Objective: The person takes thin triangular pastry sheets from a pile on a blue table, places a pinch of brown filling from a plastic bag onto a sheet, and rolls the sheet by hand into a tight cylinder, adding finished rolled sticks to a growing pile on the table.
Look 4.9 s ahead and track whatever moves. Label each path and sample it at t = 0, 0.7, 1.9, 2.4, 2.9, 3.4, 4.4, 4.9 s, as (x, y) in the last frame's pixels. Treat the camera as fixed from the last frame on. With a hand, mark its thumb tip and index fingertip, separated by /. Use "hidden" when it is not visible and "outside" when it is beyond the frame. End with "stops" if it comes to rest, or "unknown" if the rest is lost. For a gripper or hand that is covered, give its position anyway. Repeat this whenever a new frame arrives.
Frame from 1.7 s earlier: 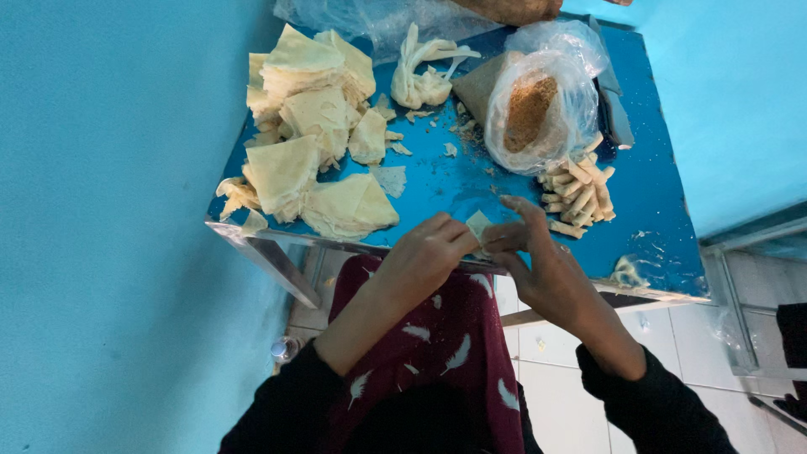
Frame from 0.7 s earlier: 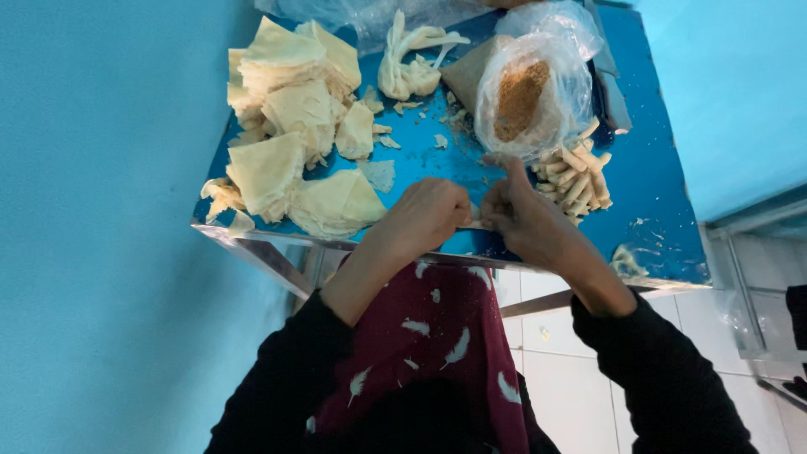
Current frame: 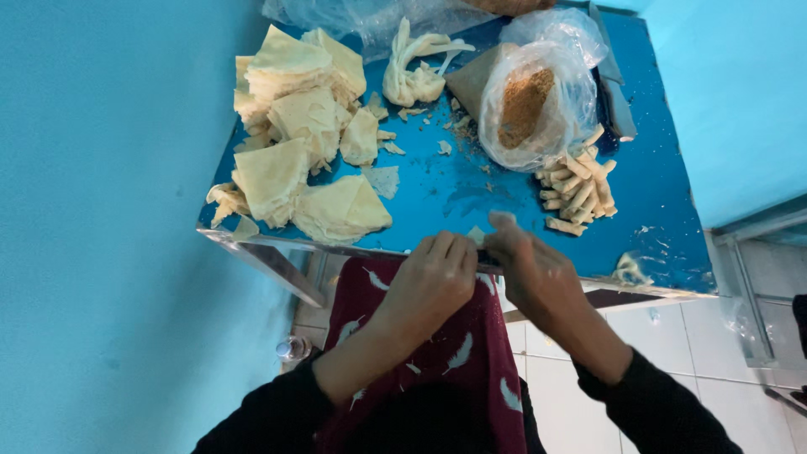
thin pastry sheet rolled into a stick: (478, 242) (620, 152) stops
thin pastry sheet rolled into a stick: hidden (366, 202) (461, 211) (469, 229) (481, 236) stops
left hand: (458, 269)/(458, 253) (362, 194)/(346, 185) (455, 198)/(463, 199) (448, 230)/(457, 211) (448, 263)/(463, 245) (453, 262)/(465, 243) (456, 269)/(458, 252) (453, 244)/(437, 234)
right hand: (494, 250)/(493, 218) (604, 160)/(654, 126) (476, 218)/(495, 155) (505, 240)/(512, 185) (514, 228)/(464, 213) (530, 224)/(487, 222) (503, 113)/(526, 67) (503, 188)/(515, 143)

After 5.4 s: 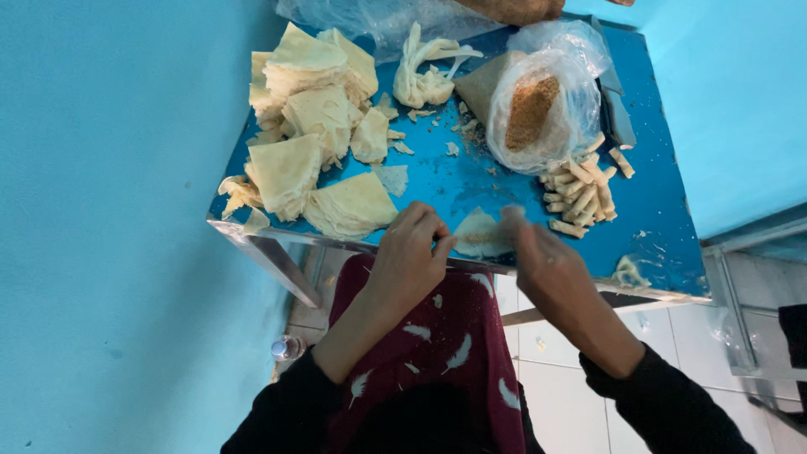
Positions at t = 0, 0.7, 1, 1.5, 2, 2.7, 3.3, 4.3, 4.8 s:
thin pastry sheet rolled into a stick: (480, 235) (479, 227) (480, 226) (476, 222) (473, 230) (478, 243) hidden (600, 253) (600, 253)
thin pastry sheet rolled into a stick: hidden hidden hidden hidden hidden hidden (369, 203) (355, 189) (497, 133)
left hand: (452, 240)/(440, 237) (465, 252)/(474, 238) (461, 242)/(470, 235) (456, 251)/(461, 240) (466, 224)/(460, 218) (458, 267)/(458, 241) (346, 223)/(345, 180) (351, 218)/(345, 200) (349, 224)/(356, 199)
right hand: (519, 249)/(510, 210) (508, 240)/(508, 199) (489, 260)/(494, 198) (493, 245)/(491, 200) (483, 237)/(486, 183) (503, 260)/(496, 226) (580, 206)/(585, 181) (371, 201)/(368, 156) (508, 133)/(522, 101)

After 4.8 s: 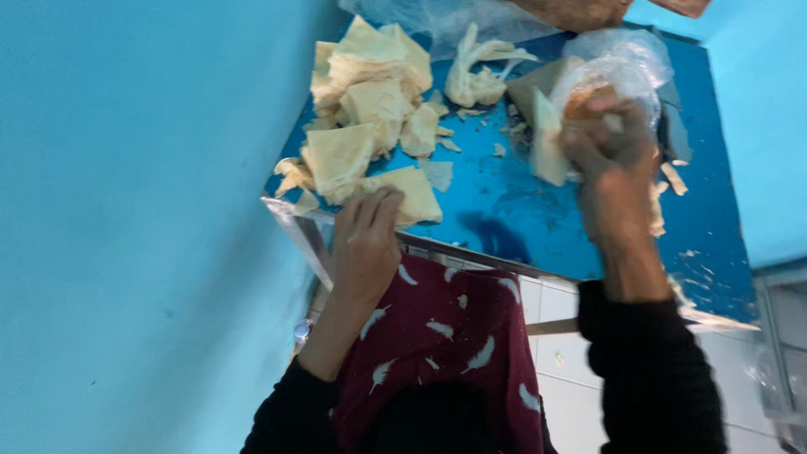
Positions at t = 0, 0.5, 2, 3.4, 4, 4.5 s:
thin pastry sheet rolled into a stick: (549, 139) (515, 244) stops
left hand: (389, 216)/(399, 193) (480, 271)/(492, 258) (482, 264)/(485, 258) (485, 263)/(479, 255) (481, 257)/(479, 253) (492, 271)/(497, 250)
right hand: (559, 139)/(577, 108) (697, 302)/(677, 264) (591, 238)/(561, 232) (513, 257)/(510, 223) (540, 250)/(545, 205) (544, 255)/(548, 199)

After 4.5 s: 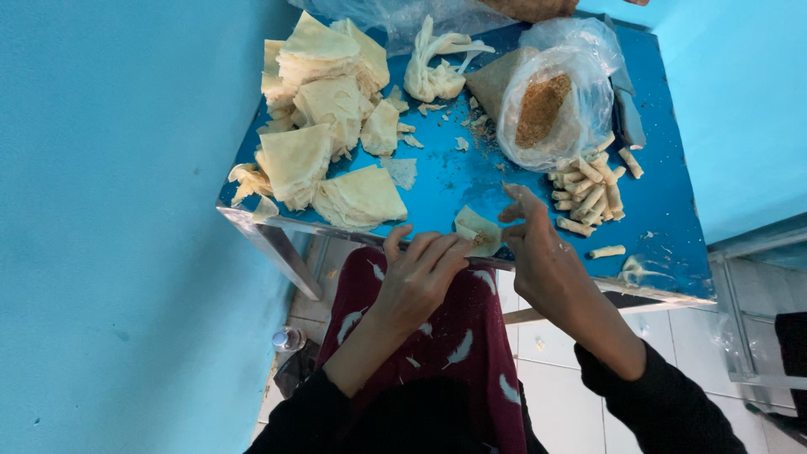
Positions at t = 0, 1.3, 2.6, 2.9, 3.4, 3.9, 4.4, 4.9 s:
thin pastry sheet rolled into a stick: (478, 233) (468, 225) (452, 223) (635, 159) (623, 168) stops
thin pastry sheet rolled into a stick: (363, 197) (363, 197) (363, 197) (363, 197) (349, 186) (365, 182) (354, 184) (442, 140)
left hand: (464, 264)/(466, 243) (456, 226)/(449, 227) (455, 236)/(429, 178) (352, 231)/(345, 201) (343, 247)/(348, 207) (359, 239)/(367, 195) (354, 244)/(366, 195) (370, 228)/(369, 190)
right hand: (513, 245)/(513, 189) (480, 231)/(475, 170) (473, 235)/(466, 187) (635, 165)/(686, 133) (367, 203)/(366, 147) (389, 179)/(395, 148) (374, 191)/(375, 152) (469, 127)/(478, 97)

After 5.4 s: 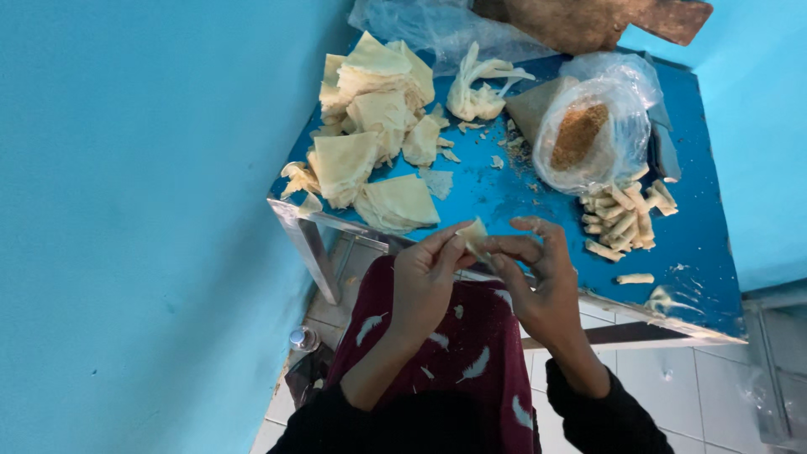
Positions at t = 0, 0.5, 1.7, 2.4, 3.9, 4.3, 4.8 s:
thin pastry sheet rolled into a stick: (475, 238) (487, 232) (505, 243) (518, 248) stops
left hand: (461, 237)/(472, 220) (480, 254)/(474, 241) (469, 247)/(471, 245) (467, 249)/(476, 223) (490, 285)/(495, 266) stops
right hand: (495, 258)/(520, 224) (492, 255)/(526, 225) (512, 251)/(542, 224) (590, 252)/(604, 210) (554, 251)/(519, 226) (559, 248)/(532, 226) (589, 168)/(591, 138)

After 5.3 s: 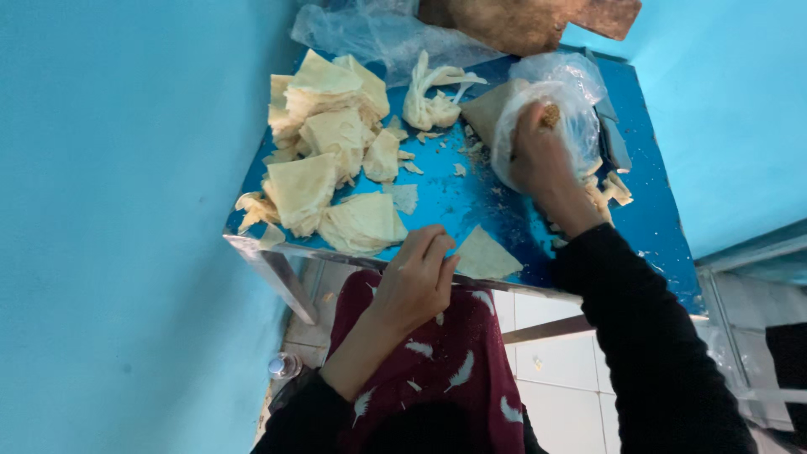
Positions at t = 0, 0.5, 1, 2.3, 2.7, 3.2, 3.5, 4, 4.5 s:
left hand: (457, 261)/(450, 244) (455, 262)/(440, 249) (454, 254)/(442, 252) (466, 279)/(471, 259) (457, 252)/(464, 250) (462, 265)/(461, 258) (462, 239)/(456, 236) (452, 263)/(452, 257) (470, 239)/(442, 193)
right hand: (512, 140)/(539, 86) (479, 249)/(490, 209) (509, 261)/(513, 215) (498, 270)/(499, 220) (482, 262)/(477, 188) (488, 261)/(490, 214) (487, 243)/(483, 180) (488, 257)/(490, 203) (472, 266)/(482, 204)

